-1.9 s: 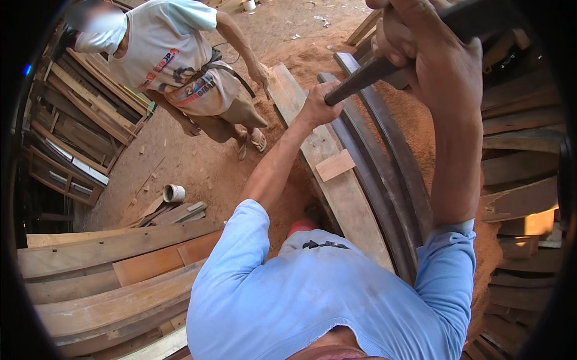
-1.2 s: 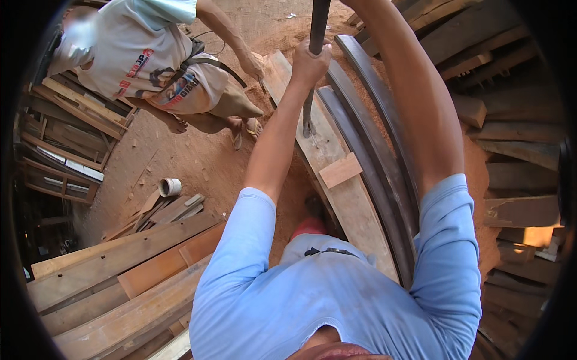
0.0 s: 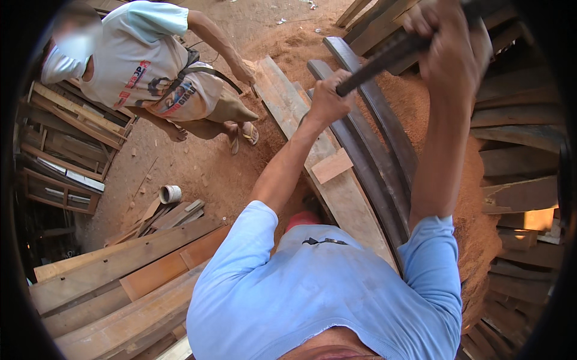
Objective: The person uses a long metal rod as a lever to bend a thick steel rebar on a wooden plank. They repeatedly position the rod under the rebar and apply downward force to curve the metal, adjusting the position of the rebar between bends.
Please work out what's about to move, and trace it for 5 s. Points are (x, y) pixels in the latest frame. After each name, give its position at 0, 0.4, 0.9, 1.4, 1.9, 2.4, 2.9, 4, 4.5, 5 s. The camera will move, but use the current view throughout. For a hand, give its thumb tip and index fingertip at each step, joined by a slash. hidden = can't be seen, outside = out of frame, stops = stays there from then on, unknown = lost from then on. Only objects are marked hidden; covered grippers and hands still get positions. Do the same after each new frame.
ribbed steel crowbar: (370, 70) (403, 217) (409, 211) (415, 223) (389, 185) (323, 109) (386, 166) (371, 255) (363, 242) (367, 247)
left hand: (353, 85)/(353, 83) (372, 178)/(382, 172) (375, 171)/(390, 163) (392, 198)/(402, 192) (382, 170)/(391, 162) (348, 123)/(356, 122) (356, 168)/(357, 142) (365, 247)/(373, 244) (360, 247)/(366, 239) (362, 250)/(367, 242)
right hand: outside/(442, 9) (455, 269)/(445, 269) (487, 315)/(483, 277) (492, 334)/(505, 298) unknown

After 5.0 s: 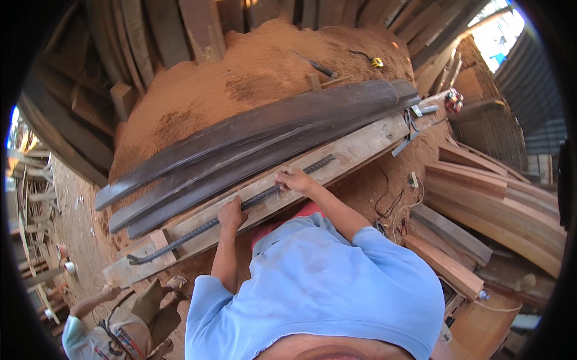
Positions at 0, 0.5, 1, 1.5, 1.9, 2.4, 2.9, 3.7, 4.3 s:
short-handled sledgehammer: (424, 110) (424, 110) (424, 110) (426, 106) (424, 110) (428, 117) (430, 81) (235, 274) (195, 286)
left hand: (248, 210)/(239, 205) (239, 214)/(229, 204) (234, 222)/(224, 227) (236, 212)/(241, 218) (239, 217)/(222, 231) (245, 208)/(232, 212) (293, 131)/(277, 119) (255, 225)/(235, 216) (202, 255)/(201, 235)
right hand: (279, 173)/(278, 177) (398, 138)/(396, 140) (404, 120)/(409, 121) (406, 119)/(415, 115) (407, 123)/(415, 117) (412, 127)/(415, 128) (427, 85)/(424, 86) (249, 240)/(237, 223) (228, 249)/(219, 238)

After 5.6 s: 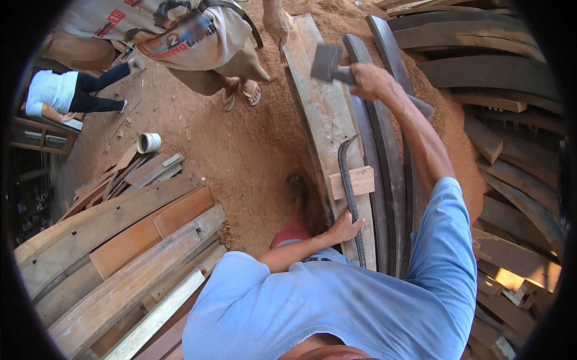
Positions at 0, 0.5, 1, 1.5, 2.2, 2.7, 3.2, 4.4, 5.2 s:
ribbed steel crowbar: (352, 205) (353, 207) (350, 211) (349, 209) (348, 213) (345, 203) (350, 206) (420, 311) (431, 299)
short-handled sledgehammer: (347, 76) (357, 75) (369, 109) (375, 111) (369, 126) (405, 184) (392, 231) stops
left hand: (362, 220)/(357, 214) (363, 220)/(357, 207) (361, 222)/(356, 210) (358, 222)/(355, 220) (359, 222)/(354, 215) (358, 216)/(353, 211) (363, 222)/(360, 223) (422, 248)/(412, 249) (351, 186)/(338, 157)
right hand: (360, 95)/(358, 85) (370, 95)/(371, 86) (378, 117)/(380, 110) (380, 133)/(378, 121) (375, 132)/(374, 120) (394, 189)/(399, 185) (365, 259)/(365, 259) outside outside

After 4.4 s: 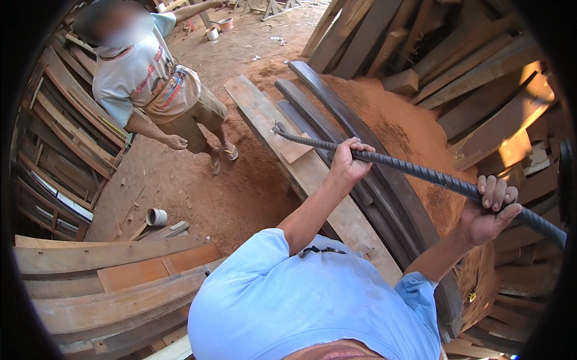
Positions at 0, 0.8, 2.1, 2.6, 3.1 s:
ribbed steel crowbar: (383, 160) (345, 112) (336, 91) (350, 100) (348, 98)
small wooden block: (297, 148) (299, 147) (270, 118) stops
left hand: (359, 139)/(351, 143) (307, 161)/(287, 143) (326, 118)/(332, 108) (322, 115)/(330, 105) (321, 113)/(329, 103)
right hand: (519, 213)/(505, 203) (504, 110)/(483, 97) outside unknown

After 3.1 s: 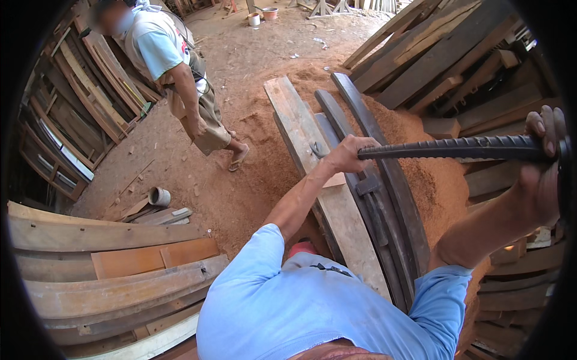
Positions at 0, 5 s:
ribbed steel crowbar: (401, 150) (395, 171)
left hand: (369, 157)/(381, 149) (339, 150)/(343, 154)

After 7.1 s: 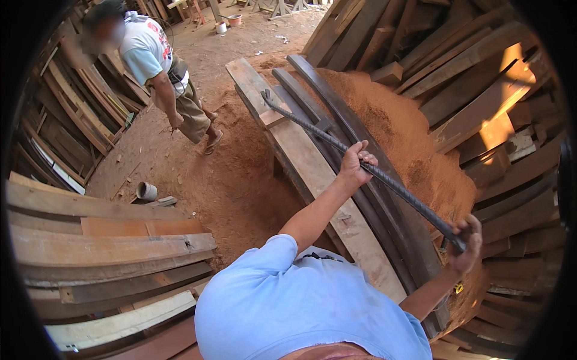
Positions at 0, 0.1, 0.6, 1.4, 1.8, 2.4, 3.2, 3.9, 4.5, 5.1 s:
ribbed steel crowbar: (352, 155) (353, 156) (388, 170) (329, 188) (320, 178) (304, 153) (302, 161) (302, 164) (322, 166) (374, 234)
small wooden block: (274, 113) (274, 113) (274, 113) (274, 113) (274, 113) (274, 113) (274, 113) (277, 117) (298, 139) (337, 200)
left hand: (361, 140)/(365, 142) (354, 137)/(358, 141) (394, 154)/(401, 165) (364, 227)/(362, 230) (354, 219)/(354, 222) (344, 202)/(345, 207) (262, 101)/(264, 101) (268, 127)/(257, 113) (291, 163)/(280, 146) (321, 214)/(313, 193)
right hand: (472, 237)/(465, 216) (471, 230)/(462, 213) (483, 210)/(466, 223) (380, 266)/(383, 250) (371, 261)/(370, 259) (349, 223)/(352, 229) (347, 232)/(356, 237) (339, 226)/(345, 234) (354, 220)/(361, 223) (390, 294)/(392, 296)

